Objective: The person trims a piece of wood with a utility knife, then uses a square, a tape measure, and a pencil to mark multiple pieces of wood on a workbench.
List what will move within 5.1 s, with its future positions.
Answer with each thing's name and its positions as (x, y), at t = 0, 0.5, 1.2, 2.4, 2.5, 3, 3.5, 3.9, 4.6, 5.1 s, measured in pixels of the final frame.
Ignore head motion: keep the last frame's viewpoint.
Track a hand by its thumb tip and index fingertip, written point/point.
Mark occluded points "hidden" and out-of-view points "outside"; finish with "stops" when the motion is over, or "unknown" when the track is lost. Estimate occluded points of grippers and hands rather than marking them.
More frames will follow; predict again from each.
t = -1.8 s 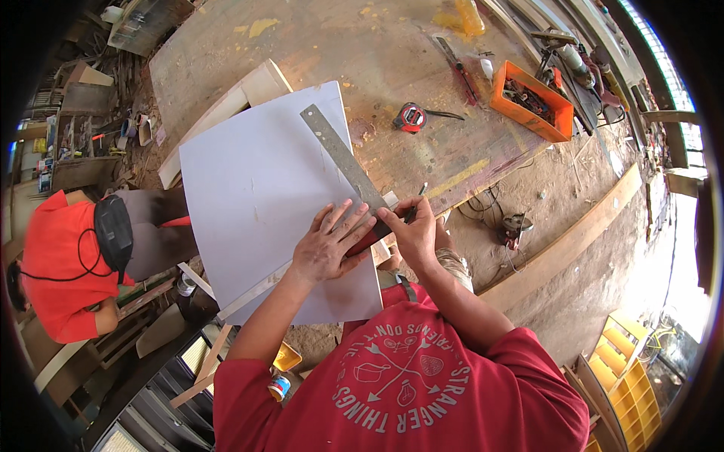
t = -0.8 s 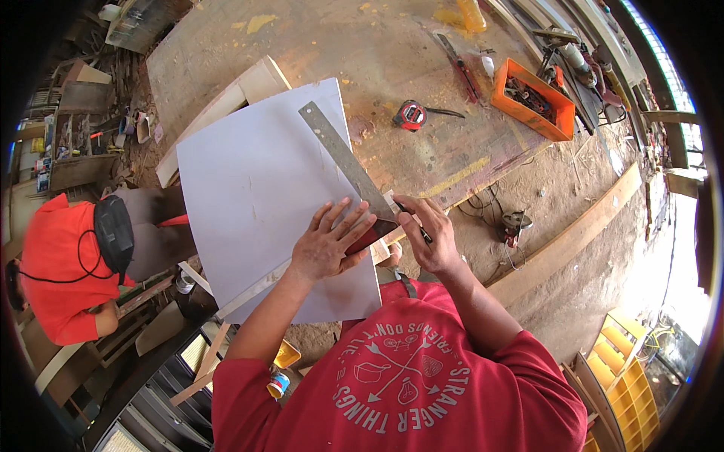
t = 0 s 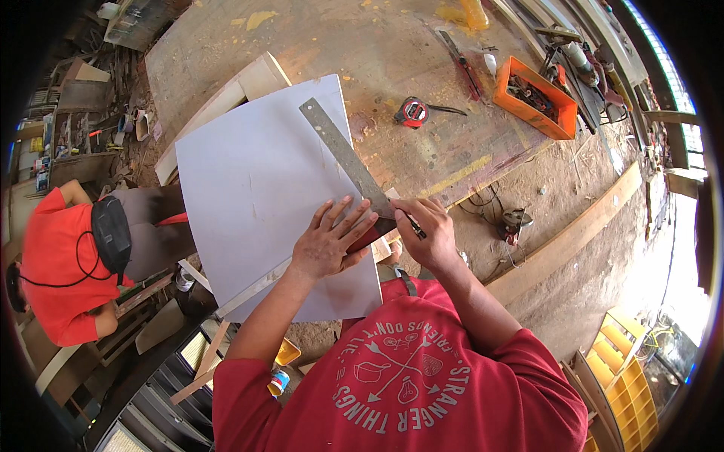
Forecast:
steel try square with red handle: (347, 160) (348, 161) (348, 161) (457, 79) (446, 86) (438, 87) stops
black pencil: (414, 225) (417, 231) (409, 215) (478, 142) (464, 141) hidden hidden hidden hidden hidden
grey laminated panel: (270, 199) (270, 199) (270, 199) (270, 199) (270, 199) (276, 211) (275, 203) (271, 205) (243, 215) (259, 227)
narrow wood strip with grey face: (277, 271) (277, 271) (277, 271) (316, 241) (315, 242) (301, 252) (289, 255) (331, 60) (433, 6) (391, 1)
left hand: (366, 250)/(374, 214) (365, 251)/(373, 214) (365, 249)/(373, 214) (339, 238)/(327, 221) (335, 244)/(319, 225) (349, 303)/(323, 309) (338, 301)/(319, 306) (314, 298)/(319, 287) (267, 346)/(274, 320) (273, 339)/(280, 320)
right hand: (400, 216)/(397, 204) (405, 222)/(400, 210) (397, 210)/(394, 197) (470, 124)/(469, 112) (456, 135)/(454, 123) (458, 123)/(464, 95) (373, 218)/(369, 201) (418, 179)/(425, 174) (431, 145)/(442, 146) (421, 140)/(432, 143)

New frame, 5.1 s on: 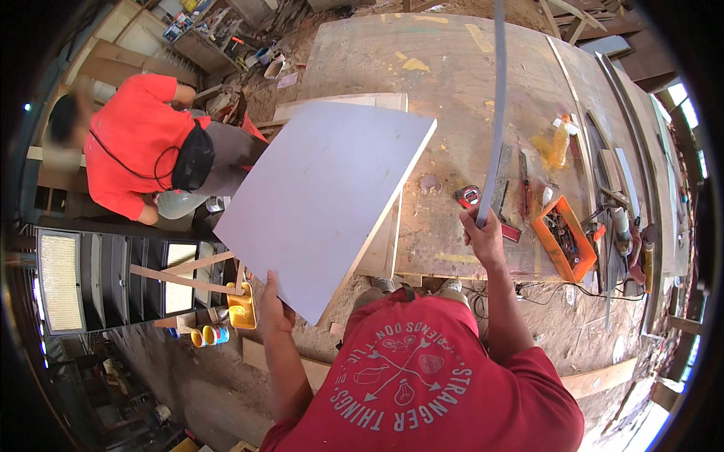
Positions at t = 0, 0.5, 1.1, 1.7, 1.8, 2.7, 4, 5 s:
grey laminated panel: (321, 198) (323, 201) (339, 212) stops
narrow wood strip with grey face: (499, 113) (427, 133) (358, 246) (373, 272) (371, 276) (386, 246) (391, 249) (377, 259)
left hand: (269, 270)/(283, 265) (281, 272)/(288, 275) (226, 253)/(229, 230) (261, 312)/(258, 297) (264, 319)/(260, 305) (321, 325)/(322, 323) (329, 331)/(330, 331) (333, 322)/(337, 321)
right hand: (462, 214)/(468, 221) (462, 243)/(472, 241) (477, 258)/(475, 247) (466, 242)/(468, 224) (461, 245)/(461, 228) (438, 164)/(437, 158) (450, 160)/(446, 158) (450, 157)/(453, 146)

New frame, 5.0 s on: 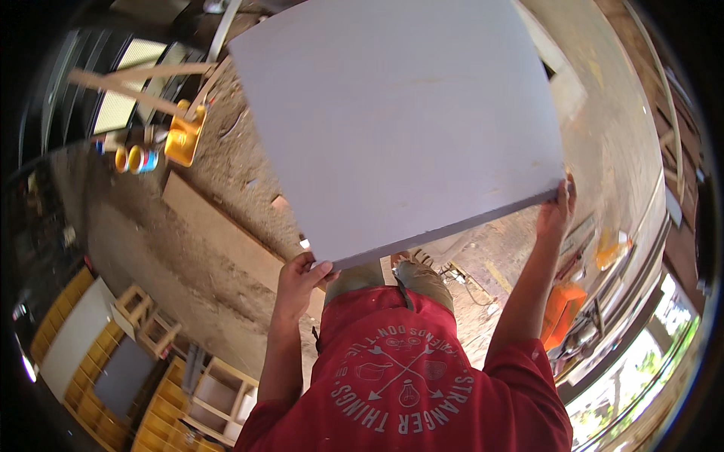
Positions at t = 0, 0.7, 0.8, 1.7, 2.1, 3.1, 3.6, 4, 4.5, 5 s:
narrow wood strip with grey face: (441, 233) (450, 228) (450, 229) (440, 230) (445, 232) (447, 231) (463, 224) (461, 218) (454, 215) (454, 209)
left hand: (328, 264)/(327, 257) (343, 259)/(343, 249) (343, 259)/(342, 249) (334, 258)/(331, 249) (342, 260)/(337, 250) (330, 268)/(324, 250) (305, 274)/(306, 259) (297, 271)/(290, 262) (292, 271)/(287, 256) (294, 263)/(289, 248)
right hand: (563, 183)/(569, 174) (576, 174)/(579, 165) (577, 174)/(579, 166) (568, 177)/(570, 167) (575, 179)/(573, 168) (567, 188)/(565, 174) (546, 189)/(555, 178) (542, 188)/(550, 178) stops

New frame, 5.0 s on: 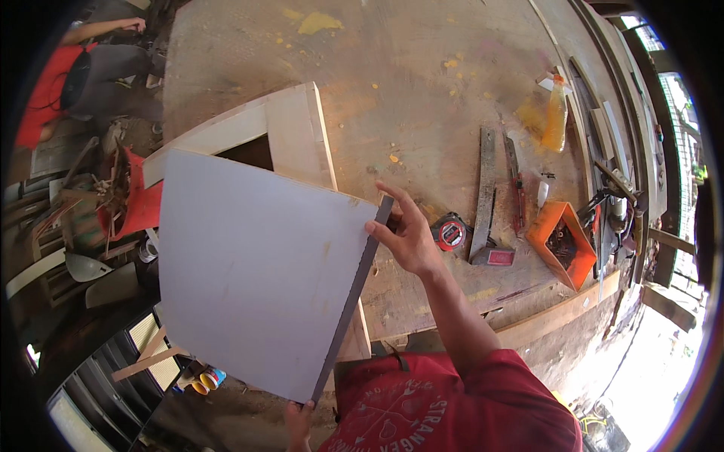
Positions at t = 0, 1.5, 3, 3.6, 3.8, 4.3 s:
narrow wood strip with grey face: (353, 299) (342, 280) (325, 299) (323, 305) (326, 304) (366, 317)
plastic bottle of yellow glue: (554, 115) (554, 115) (554, 115) (541, 101) (549, 127) (574, 146)
left hand: (310, 400)/(304, 392) (339, 312)/(332, 301) (332, 320)/(319, 313) (331, 317)/(320, 309) (333, 316)/(323, 312) (363, 355)/(353, 349)
right hand: (371, 226)/(378, 193) (464, 297)/(470, 278) (549, 137)/(553, 132) (527, 121)/(532, 120) (533, 135)/(544, 125) (563, 160)/(580, 154)

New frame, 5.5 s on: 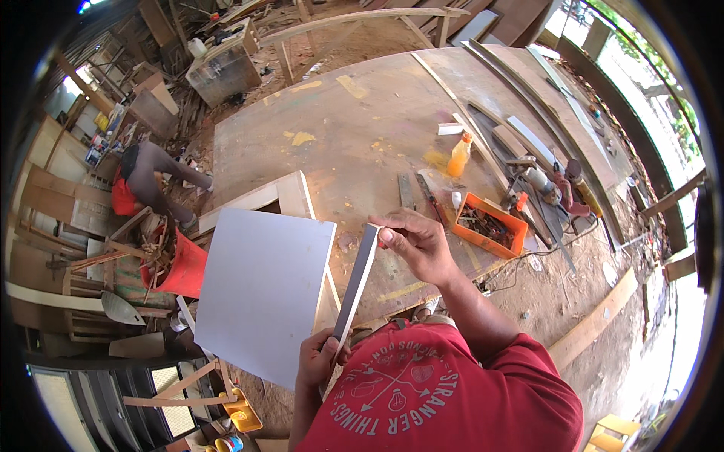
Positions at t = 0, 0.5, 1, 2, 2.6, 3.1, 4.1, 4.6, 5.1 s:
narrow wood strip with grey face: (351, 299) (371, 318) (414, 295) (413, 267) (404, 252) (406, 251) (406, 251) (390, 254) (420, 235)
short grey laminate strip: hidden hidden hidden hidden (531, 208) (533, 236) (593, 239) (512, 234) (504, 235)
long dark grey laminate strip: hidden hidden hidden hidden (517, 200) (525, 253) (520, 210) (505, 177) (505, 177)
left hand: (333, 337)/(345, 332) (341, 335)/(362, 350) (386, 310)/(390, 324) (422, 272)/(408, 265) (418, 260)/(412, 242) (510, 287)/(511, 279) (538, 220)/(534, 222) (473, 244)/(470, 225) (503, 225)/(488, 203)
right hand: (381, 237)/(372, 226) (413, 269)/(407, 248) (452, 254)/(449, 247) (541, 240)/(545, 237) (546, 244)/(550, 238) (536, 308)/(540, 301) (585, 271)/(578, 272) (529, 276)/(527, 270) (525, 268)/(520, 255)

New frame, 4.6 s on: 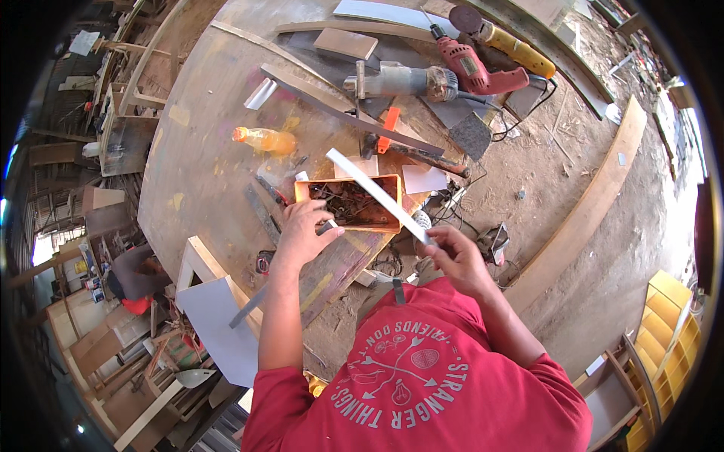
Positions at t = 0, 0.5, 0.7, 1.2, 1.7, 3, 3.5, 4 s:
narrow wood strip with grey face: (266, 290) (236, 314) (238, 332) (240, 345) (243, 340) (163, 329) (184, 316) (193, 335)
short grey laminate strip: (382, 198) (296, 289) (283, 324) (262, 347) (242, 352) (157, 340) (176, 318) (234, 238)
left hand: (339, 234)/(327, 209) (255, 318)/(237, 290) (241, 360)/(223, 335) (247, 370)/(228, 355) (254, 357)/(233, 345) (84, 336)/(104, 342) (88, 342)/(99, 337) (134, 361)/(134, 356)
right hand: (428, 249)/(427, 235) (376, 285)/(366, 267) (367, 301)/(351, 283) (323, 345)/(286, 321) (270, 351)/(227, 370) (236, 346)/(244, 341) (332, 304)/(348, 291) (304, 271)/(308, 270)

